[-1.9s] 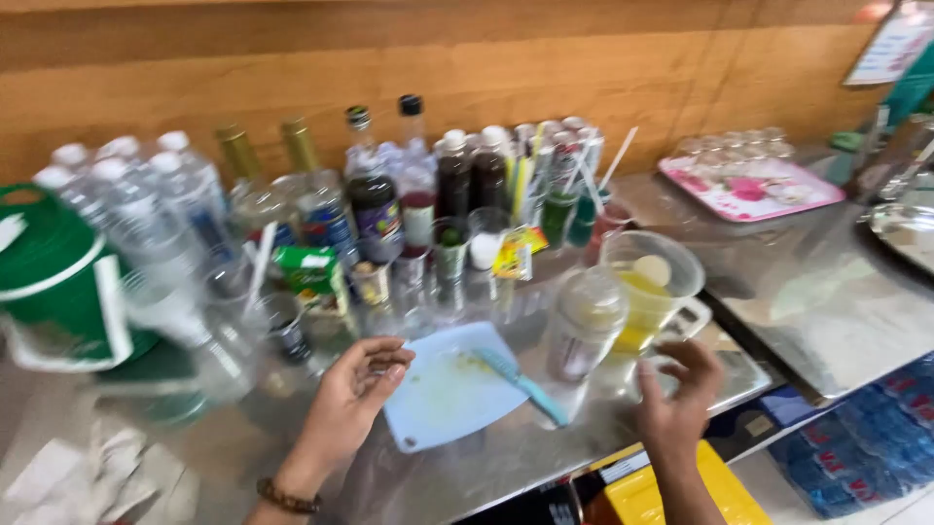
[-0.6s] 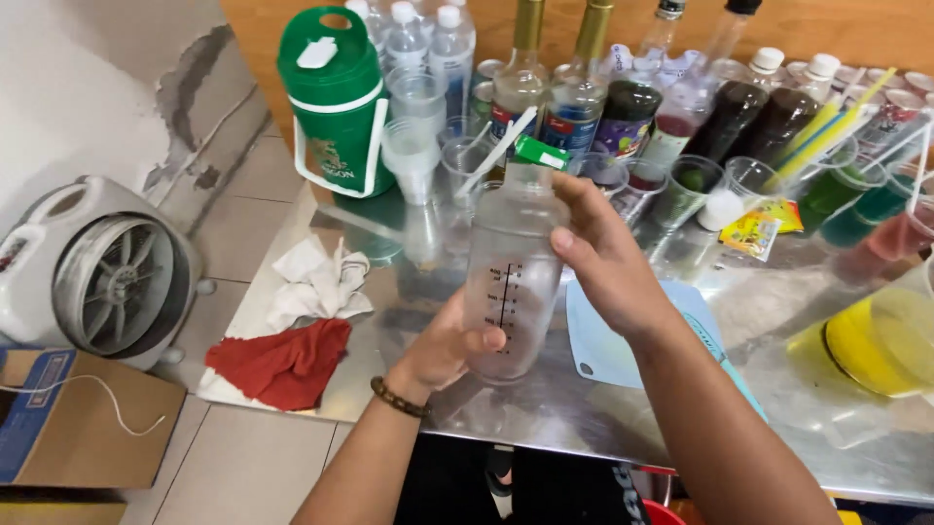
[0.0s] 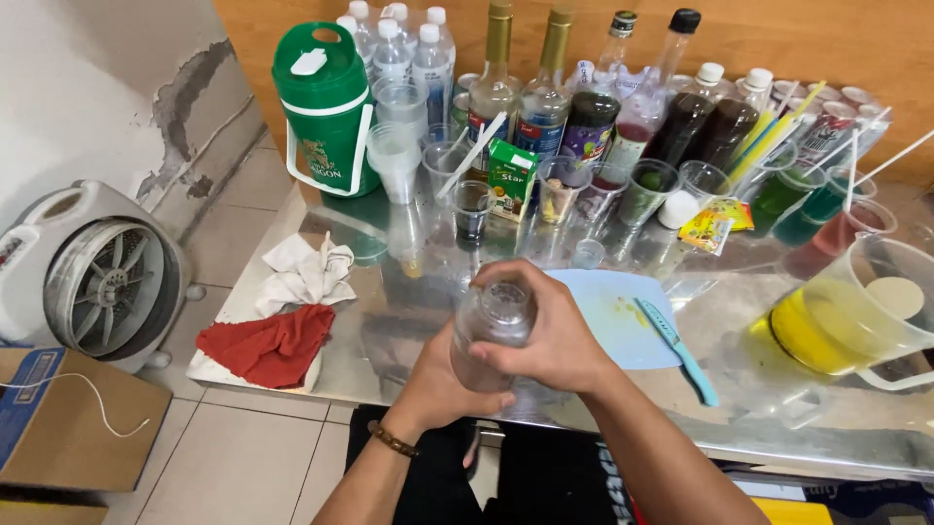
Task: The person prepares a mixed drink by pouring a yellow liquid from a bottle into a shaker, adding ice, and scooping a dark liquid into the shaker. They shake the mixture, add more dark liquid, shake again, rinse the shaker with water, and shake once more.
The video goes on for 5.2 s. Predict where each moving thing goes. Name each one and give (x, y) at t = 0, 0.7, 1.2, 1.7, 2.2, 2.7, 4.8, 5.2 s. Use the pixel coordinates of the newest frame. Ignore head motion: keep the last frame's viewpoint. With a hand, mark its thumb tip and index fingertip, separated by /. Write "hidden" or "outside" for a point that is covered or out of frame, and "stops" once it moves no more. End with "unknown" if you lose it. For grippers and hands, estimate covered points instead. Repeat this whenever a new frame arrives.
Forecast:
clear shaker body: (482, 359) (485, 336) (484, 319) (491, 280) (505, 252) (492, 255) stops
clear domed shaker lid: (499, 311) (502, 271) (493, 244) (554, 197) (626, 228) (621, 228) (610, 229) (610, 229)
peach syrup glass bottle: (492, 102) (492, 102) (492, 102) (492, 102) (492, 102) (492, 102) hidden (422, 228)
left hand: (516, 409)/(497, 321) (510, 365)/(504, 284) (492, 352)/(514, 295) (493, 338)/(507, 254) (517, 293)/(507, 211) (509, 277)/(490, 213) (454, 242)/(449, 198) (446, 300)/(455, 197)
right hand: (469, 356)/(477, 282) (482, 318)/(474, 243) (513, 287)/(478, 208) (574, 252)/(566, 144) (614, 240)/(655, 197) (588, 238)/(647, 203) unknown

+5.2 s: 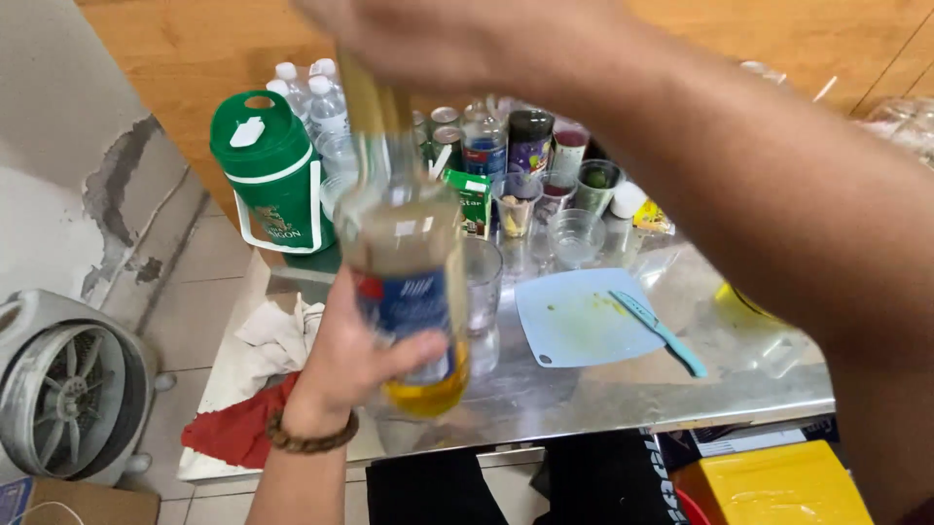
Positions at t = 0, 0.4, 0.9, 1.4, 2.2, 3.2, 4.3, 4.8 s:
peach syrup glass bottle: (406, 277) (393, 423) (387, 426) (374, 432) (354, 425) (365, 414) (392, 248) (412, 137)
gold bottle cap: hidden (410, 236) (483, 232) (488, 250) (493, 271) (493, 265) (426, 95) hidden
left hand: (446, 342)/(431, 240) (385, 489)/(432, 390) (387, 443)/(421, 391) (364, 406)/(405, 388) (343, 371)/(393, 392) (362, 395)/(398, 366) (429, 298)/(344, 223) (409, 250)/(362, 192)
right hand: outside/(332, 46) (387, 236)/(362, 238) (479, 240)/(448, 235) (493, 285)/(448, 261) (494, 284)/(449, 257) (492, 279)/(451, 251) (378, 107)/(443, 128) unknown

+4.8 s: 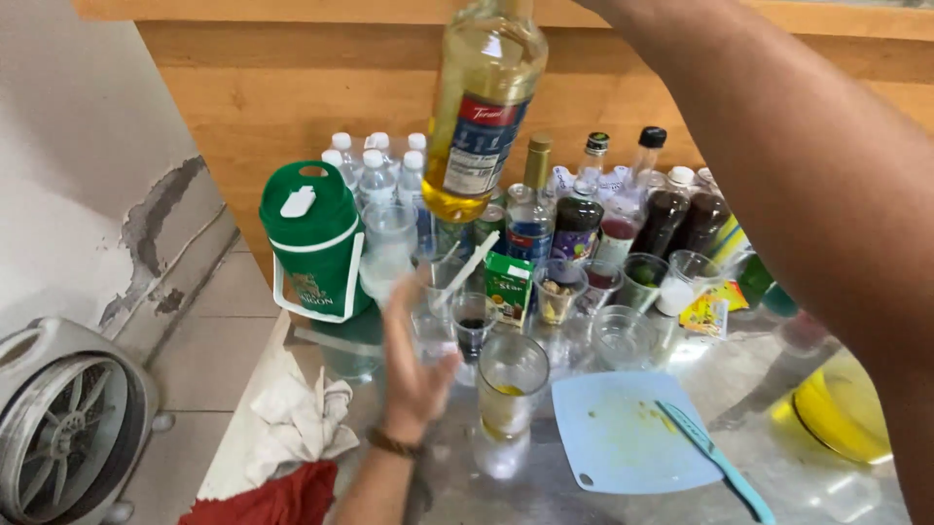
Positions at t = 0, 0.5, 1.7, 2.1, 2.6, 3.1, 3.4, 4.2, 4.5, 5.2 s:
clear shaker body: (509, 385) (512, 382) (512, 380) (502, 385) (496, 384) (501, 386) (500, 384) (535, 410) stops
peach syrup glass bottle: (466, 227) (484, 147) (481, 216) stops
gold bottle cap: hidden hidden (485, 112) (482, 139) stops
plastic cup of white granules: (683, 284) (683, 284) (683, 284) (683, 284) (683, 284) (686, 278) (692, 284) (591, 353) (584, 357) (574, 369)
left hand: (454, 353)/(408, 279) (523, 437)/(487, 337) (526, 434)/(491, 339) (519, 439)/(483, 342) (515, 435)/(468, 340) (518, 439)/(477, 340) (517, 438)/(477, 341) (532, 479)/(520, 377) stops

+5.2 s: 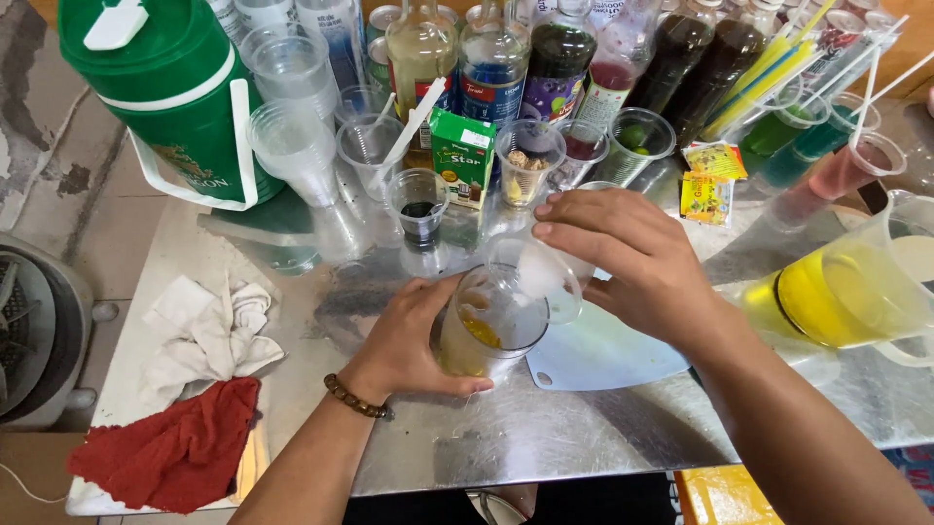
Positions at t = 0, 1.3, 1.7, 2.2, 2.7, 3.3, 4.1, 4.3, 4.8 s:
clear shaker body: (492, 321) (489, 320) (489, 322) (490, 323) (484, 329) (473, 317) (462, 321) (469, 325) (494, 329)
clear domed shaker lid: (598, 190) (598, 190) (598, 190) (598, 190) (598, 190) (598, 190) (598, 190) (598, 190) (606, 239)
plastic cup of white granules: (537, 280) (532, 280) (530, 282) (526, 283) (592, 249) (828, 172) (691, 146) stops
left hand: (487, 396)/(478, 276) (484, 390)/(476, 275) (484, 392)/(478, 274) (485, 391)/(477, 275) (488, 372)/(472, 274) (478, 380)/(451, 273) (474, 379)/(444, 267) (481, 384)/(453, 269) (534, 366)/(468, 281)
right hand: (535, 262)/(527, 232) (541, 262)/(524, 249) (545, 267)/(525, 250) (553, 275)/(530, 254) (565, 275)/(616, 198) (824, 159)/(864, 142) (691, 180)/(762, 136) (604, 257)/(654, 172) (591, 277)/(608, 195)

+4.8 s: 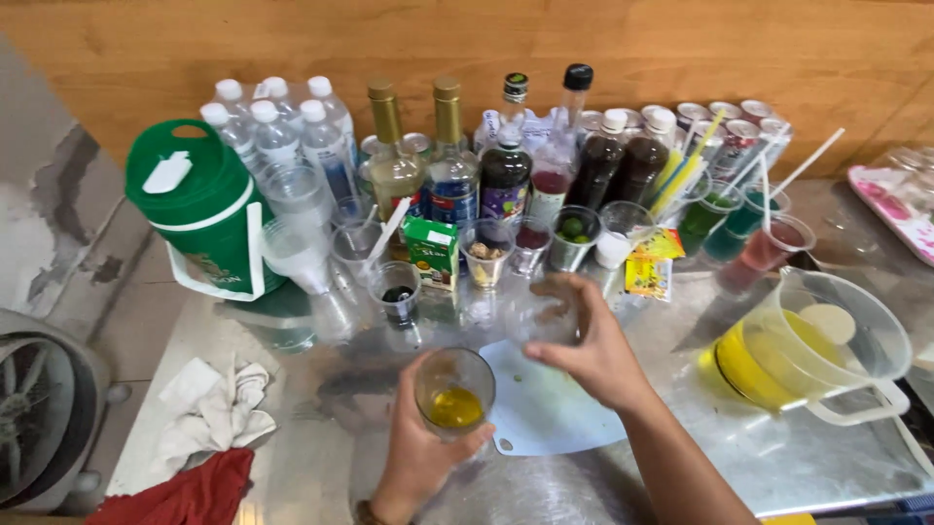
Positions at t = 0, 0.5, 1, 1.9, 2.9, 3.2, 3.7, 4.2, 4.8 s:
clear domed shaker lid: (540, 316) (504, 364) (583, 288) (556, 290) stops
plastic cup of dark green syrup: (395, 292) (395, 292) (395, 292) (393, 299) (409, 336) (407, 335) (400, 333) (419, 341) (419, 341)
metal spoon: hidden hidden hidden hidden (477, 325) (504, 322) (518, 351) (483, 342) (508, 334)
left hand: (491, 428)/(437, 354) (493, 434)/(440, 359) (493, 434)/(421, 348) (420, 310)/(364, 277) (433, 369)/(390, 295) (427, 369)/(386, 295) (420, 363)/(379, 300) (439, 377)/(406, 306) (439, 376)/(402, 304)
right hand: (527, 348)/(546, 279) (495, 394)/(514, 335) (555, 307)/(595, 264) (470, 335)/(476, 288) (537, 302)/(508, 315) (576, 295)/(548, 308) (583, 330)/(553, 344) (526, 357)/(508, 349) (583, 327)/(557, 326)

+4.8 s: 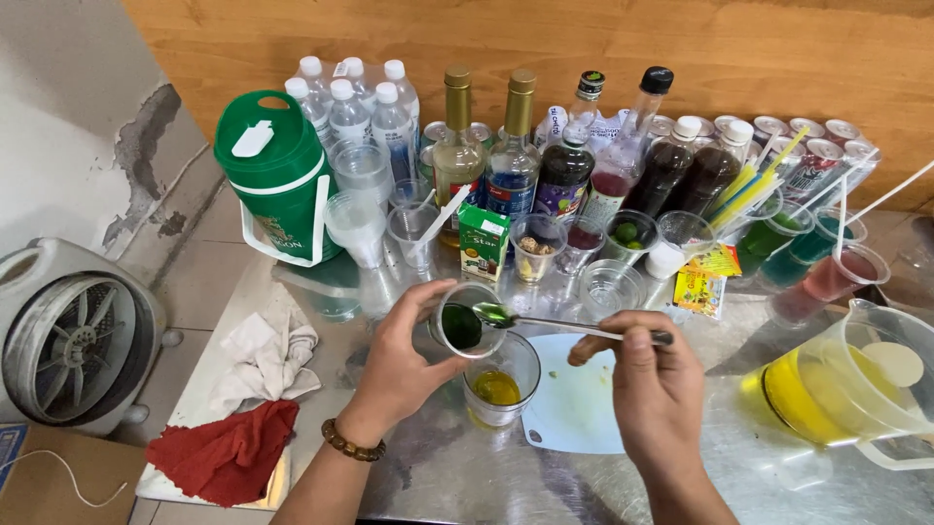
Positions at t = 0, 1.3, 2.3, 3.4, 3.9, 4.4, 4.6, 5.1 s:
clear shaker body: (499, 381) (499, 381) (499, 379) (489, 387) (494, 386) (552, 379) (671, 334) (661, 337)
clear domed shaker lid: (611, 289) (611, 289) (577, 365) (501, 348) (497, 353) (649, 338) (802, 352) (791, 355)
plastic cup of dark green syrup: (467, 321) (436, 288) (443, 280) stops
metal spoon: (555, 325) (460, 287) (464, 276) stops
left hand: (481, 357)/(453, 284) (462, 304)/(417, 258) (532, 434)/(469, 322) (536, 406)/(471, 328) (515, 397)/(495, 344) (570, 430)/(535, 332) (538, 435)/(486, 320) (510, 427)/(470, 348)
right hand: (634, 328)/(606, 324) (605, 312)/(635, 281) (558, 419)/(532, 306) (472, 355)/(484, 328) (451, 432)/(506, 328) (562, 372)/(685, 314) (737, 355)/(847, 344) (708, 347)/(833, 351)

